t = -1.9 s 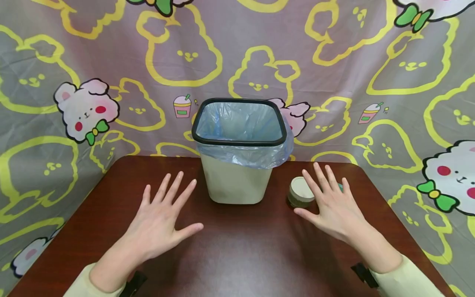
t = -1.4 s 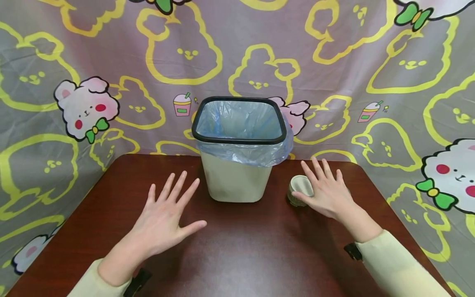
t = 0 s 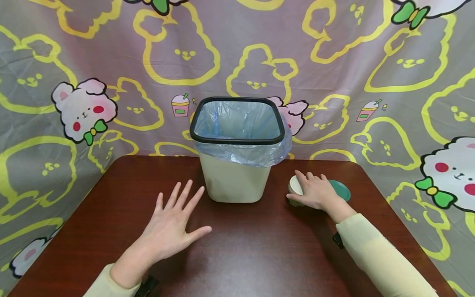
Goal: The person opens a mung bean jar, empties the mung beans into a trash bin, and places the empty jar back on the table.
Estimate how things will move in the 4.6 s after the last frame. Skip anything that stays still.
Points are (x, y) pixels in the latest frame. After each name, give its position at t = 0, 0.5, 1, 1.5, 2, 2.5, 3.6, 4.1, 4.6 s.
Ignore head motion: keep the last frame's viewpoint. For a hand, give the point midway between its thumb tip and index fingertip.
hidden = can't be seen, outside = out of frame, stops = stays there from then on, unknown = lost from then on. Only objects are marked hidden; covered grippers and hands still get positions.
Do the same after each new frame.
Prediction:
clear jar of mung beans: (296, 200) (296, 200) (295, 199) (293, 198) (286, 203) (272, 210) (248, 211) stops
cream jar lid: (300, 186) (300, 186) (299, 185) (299, 185) (295, 193) (284, 202) (260, 204) (259, 203) (259, 200)
left hand: (207, 207) (219, 211) unknown
right hand: (292, 184) (292, 186) (292, 184) (293, 183) (287, 190) (275, 198) (252, 201) (251, 199) (254, 196)

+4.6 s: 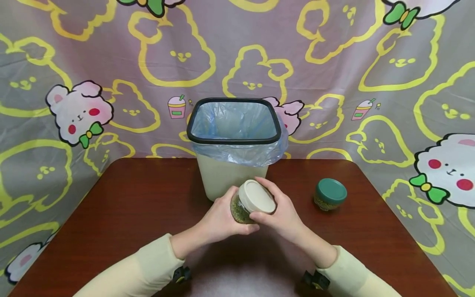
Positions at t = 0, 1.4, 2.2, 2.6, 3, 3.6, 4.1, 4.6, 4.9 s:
clear jar of mung beans: (243, 209) (245, 220) (241, 212) (243, 213) (244, 215) (245, 226) (242, 213) (244, 215) (244, 217)
cream jar lid: (257, 199) (257, 205) (253, 198) (256, 200) (255, 202) (255, 209) (253, 198) (255, 200) (255, 202)
left hand: (252, 212) (256, 222) (251, 212) (251, 212) (254, 216) (253, 228) (250, 212) (252, 218) (253, 218)
right hand: (252, 195) (252, 203) (251, 199) (250, 197) (251, 199) (251, 208) (250, 197) stops

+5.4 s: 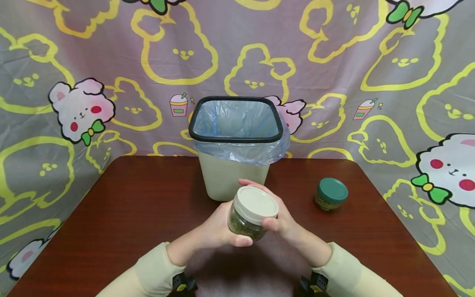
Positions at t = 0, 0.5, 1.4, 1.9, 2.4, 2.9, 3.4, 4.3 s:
clear jar of mung beans: (247, 221) (242, 212) (243, 211) (245, 214) (246, 220) (247, 223) (244, 214) (244, 213)
cream jar lid: (256, 204) (250, 194) (254, 196) (256, 200) (256, 203) (255, 205) (251, 198) (254, 198)
left hand: (256, 222) (251, 212) (251, 211) (253, 215) (254, 220) (254, 224) (252, 214) (252, 214)

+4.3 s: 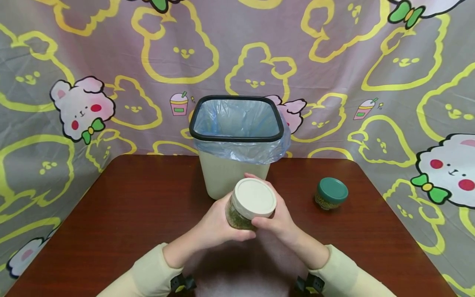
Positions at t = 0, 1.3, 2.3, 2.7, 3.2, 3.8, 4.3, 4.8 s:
clear jar of mung beans: (244, 212) (239, 211) (231, 209) (228, 208) (225, 210) stops
cream jar lid: (255, 197) (285, 187) (295, 200) (291, 210) (295, 219) (295, 228) stops
left hand: (253, 213) (243, 217) (236, 215) (233, 214) stops
right hand: (250, 196) (282, 187) (292, 199) (288, 209) (292, 222) (294, 231) (293, 233) (285, 209)

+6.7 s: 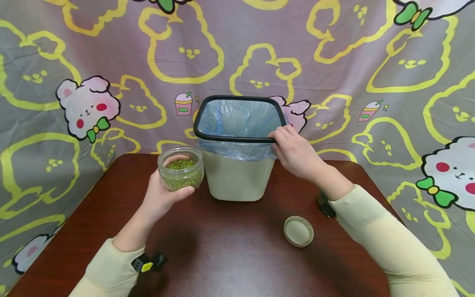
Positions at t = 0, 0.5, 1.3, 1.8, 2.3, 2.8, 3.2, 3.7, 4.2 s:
clear jar of mung beans: (181, 169) (163, 120) (192, 63) (211, 59) (221, 79) (219, 85) stops
left hand: (189, 172) (172, 123) (195, 69) (213, 66) (220, 78) (218, 86) (217, 89) (216, 88) (215, 85)

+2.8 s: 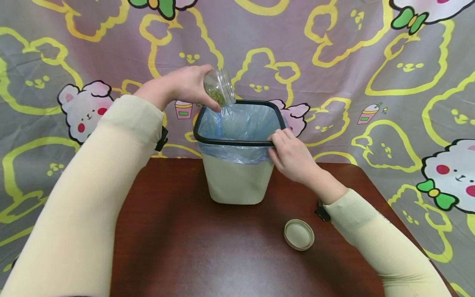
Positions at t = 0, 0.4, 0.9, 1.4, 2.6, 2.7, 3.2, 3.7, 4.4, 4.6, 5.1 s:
clear jar of mung beans: (218, 88) (216, 90) (216, 90) (216, 88) (215, 75) (215, 72) (219, 82) (217, 84) (217, 80) (214, 69) (214, 76)
left hand: (217, 90) (216, 92) (215, 92) (215, 89) (212, 75) (213, 73) (217, 82) (215, 83) (214, 78) (212, 69) (212, 76)

